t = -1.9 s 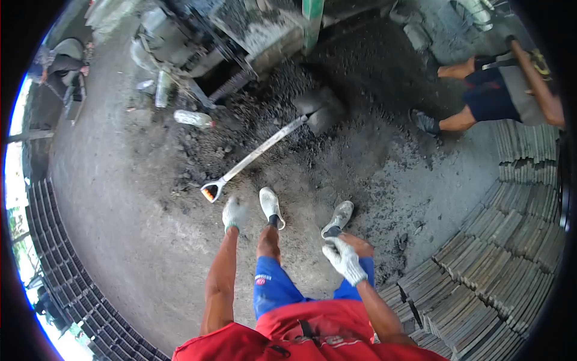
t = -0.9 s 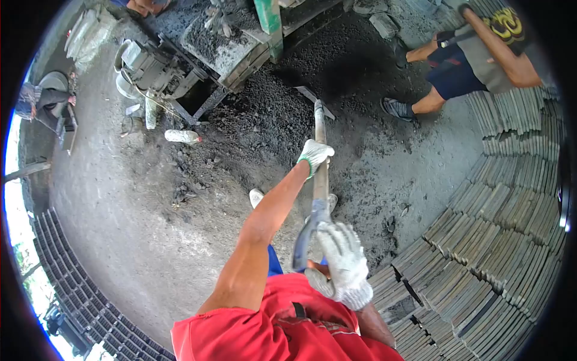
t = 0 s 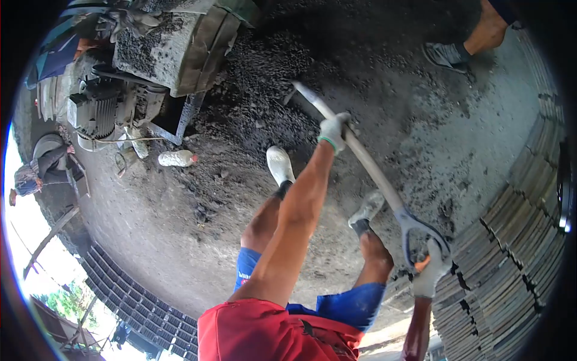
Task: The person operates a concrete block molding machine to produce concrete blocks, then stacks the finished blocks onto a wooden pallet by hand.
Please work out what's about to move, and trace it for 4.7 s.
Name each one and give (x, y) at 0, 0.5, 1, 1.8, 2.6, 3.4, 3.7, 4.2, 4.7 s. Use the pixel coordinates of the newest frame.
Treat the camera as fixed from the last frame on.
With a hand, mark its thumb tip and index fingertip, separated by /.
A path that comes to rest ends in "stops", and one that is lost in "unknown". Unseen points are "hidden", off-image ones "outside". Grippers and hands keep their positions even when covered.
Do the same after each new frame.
shovel with D-handle: (353, 146) (356, 225) (103, 280) (327, 324) (349, 252) (327, 218) (255, 325) hidden (157, 339)
left hand: (347, 114)/(348, 118) (358, 194)/(356, 197) (99, 268)/(100, 268) (371, 287)/(371, 285) (360, 206)/(360, 209) (344, 198)/(343, 199) (298, 306)/(299, 303) unknown
right hand: (433, 241)/(442, 234) (453, 312)/(453, 315) outside outside (424, 348)/(421, 347) (443, 296)/(450, 291) outside outside unknown

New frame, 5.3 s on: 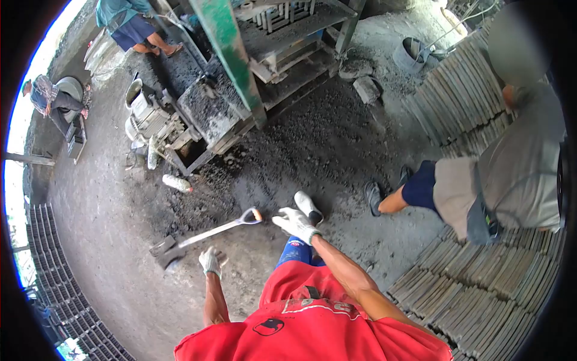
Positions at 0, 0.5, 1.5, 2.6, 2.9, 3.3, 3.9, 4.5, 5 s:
board with three hollow concrete blocks: hidden hidden (290, 57) (350, 246) (316, 326) outside outside outside outside
left hand: (213, 248)/(211, 248) (278, 124)/(277, 130) (256, 67)/(254, 71) (343, 318)/(340, 310) outside outside outside outside outside
right hand: (275, 219)/(281, 212) (374, 164)/(375, 171) (318, 43)/(318, 39) (334, 151)/(333, 153) (269, 256)/(274, 256) (190, 329)/(194, 320) (150, 360)/(154, 357) outside outside

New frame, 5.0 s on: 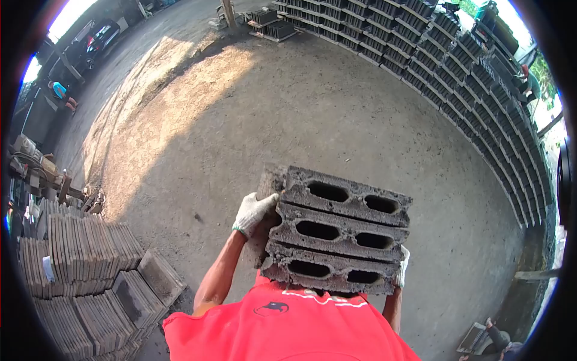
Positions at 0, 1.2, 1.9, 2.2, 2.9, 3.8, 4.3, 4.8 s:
board with three hollow concrete blocks: (334, 232) (313, 18) outside outside (283, 14) (282, 27) (274, 17) (274, 17)
wooden hand float: hidden hidden (267, 13) (267, 13) (267, 13) (267, 13) (267, 13) (285, 11)
left hand: (276, 200)/(275, 205) (286, 12)/(286, 16) outside outside (267, 19)/(268, 19) (267, 35)/(268, 35) (263, 23)/(263, 25) (263, 25)/(264, 25)
right hand: (394, 246)/(390, 256) (343, 20)/(346, 23) outside outside (293, 8)/(296, 9) (288, 19)/(289, 21) (266, 9)/(269, 9) (281, 10)/(285, 10)

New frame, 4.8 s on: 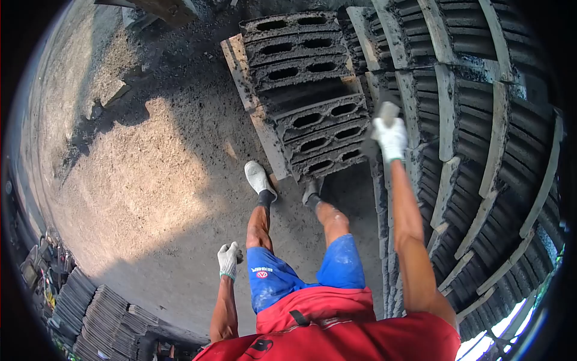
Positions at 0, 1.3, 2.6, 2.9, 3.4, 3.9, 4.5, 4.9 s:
left hand: (234, 243)/(236, 246) (259, 360)/(261, 358) outside outside outside (160, 336)/(161, 336) (162, 320)/(161, 318) (162, 320)/(162, 317)
right hand: (377, 118)/(388, 122) (232, 347)/(238, 342) (161, 353)/(160, 351) (159, 357)/(159, 355) (152, 348)/(154, 346) (137, 324)/(136, 321) (136, 312)/(137, 308) (139, 312)/(138, 308)

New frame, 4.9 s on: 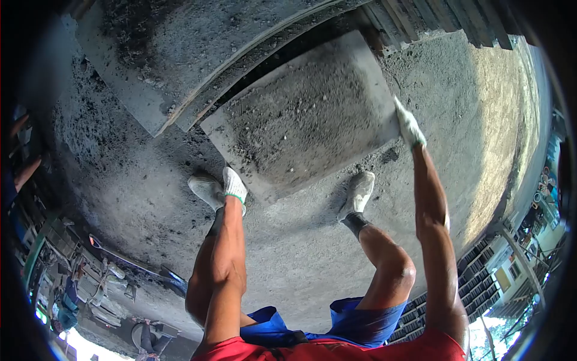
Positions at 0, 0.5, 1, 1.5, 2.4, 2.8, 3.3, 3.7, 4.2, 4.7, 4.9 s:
small stack of dusty wooden boards: (302, 116) (298, 146) (298, 140) (299, 127) hidden hidden hidden hidden hidden hidden hidden
left hand: (225, 164)/(237, 157) (222, 171)/(232, 166) (218, 176)/(228, 170) unknown
right hand: (396, 103)/(392, 98) (384, 139)/(377, 145) (394, 122)/(384, 126) (399, 116)/(390, 109) unknown

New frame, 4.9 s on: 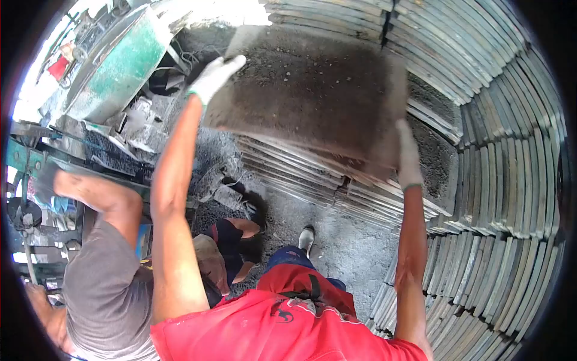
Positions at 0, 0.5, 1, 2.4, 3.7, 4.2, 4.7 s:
small stack of dusty wooden boards: (311, 95) (305, 84) (301, 96) hidden hidden hidden hidden
board with three hollow concrete blocks: hidden hidden hidden hidden (145, 248) (182, 283) outside
left hand: (238, 57)/(235, 59) (208, 92)/(214, 87) (207, 90)/(220, 91) outside (141, 263)/(143, 264) (181, 296)/(183, 294) outside
right hand: (402, 123)/(398, 124) (381, 146)/(392, 139) (385, 125)/(384, 124) (220, 354)/(224, 353) (162, 227)/(159, 222) (170, 261)/(171, 256) (164, 339)/(167, 336)

